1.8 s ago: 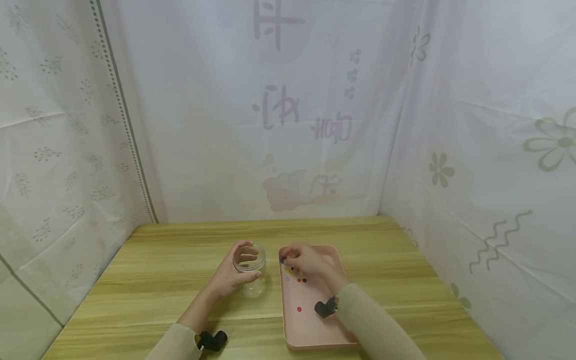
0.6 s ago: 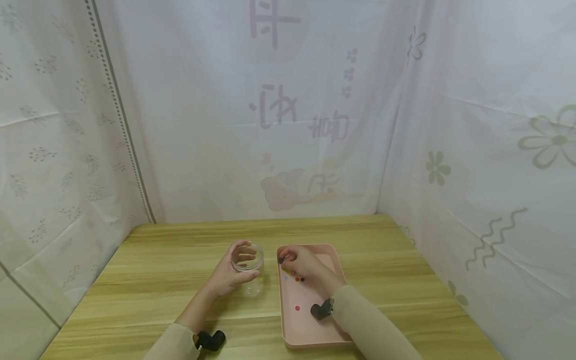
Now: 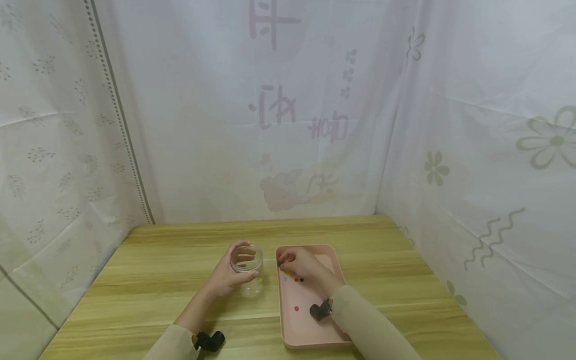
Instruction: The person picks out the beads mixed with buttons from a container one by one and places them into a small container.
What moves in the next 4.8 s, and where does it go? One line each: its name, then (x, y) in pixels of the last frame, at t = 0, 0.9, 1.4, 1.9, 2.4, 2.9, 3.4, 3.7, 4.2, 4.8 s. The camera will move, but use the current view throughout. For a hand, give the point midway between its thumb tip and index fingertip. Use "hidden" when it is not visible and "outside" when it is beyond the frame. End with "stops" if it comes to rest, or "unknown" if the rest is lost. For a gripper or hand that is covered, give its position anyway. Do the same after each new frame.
gray-blue bead: (279, 262) (279, 253) (281, 246) (280, 243) (272, 239) (259, 236) (250, 238) (247, 240) (250, 262) (254, 291)
right hand: (290, 267) (288, 256) (288, 248) (288, 246) (280, 242) (267, 239) (259, 240) (255, 241) (259, 240) (278, 239)

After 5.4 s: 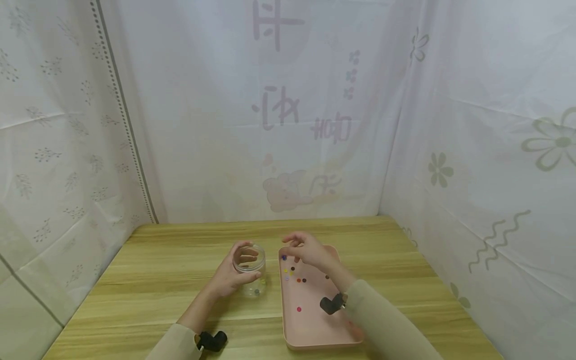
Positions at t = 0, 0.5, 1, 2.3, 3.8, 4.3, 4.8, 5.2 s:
dark blue bead: (284, 257) (284, 257) (284, 257) (283, 263) (283, 247) (285, 241) (282, 237) (276, 234)
right hand: (293, 247) (297, 256) (296, 263) (292, 266) (293, 250) (294, 244) (291, 240) (285, 237)

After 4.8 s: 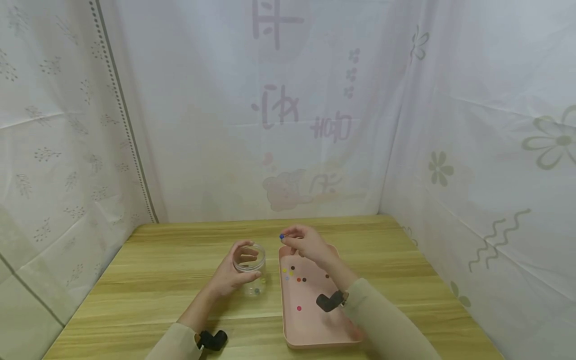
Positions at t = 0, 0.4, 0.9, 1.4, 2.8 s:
dark blue bead: (282, 236) (276, 234) (265, 235) (255, 240) (252, 291)
right hand: (291, 239) (285, 237) (274, 237) (264, 242) (263, 242)

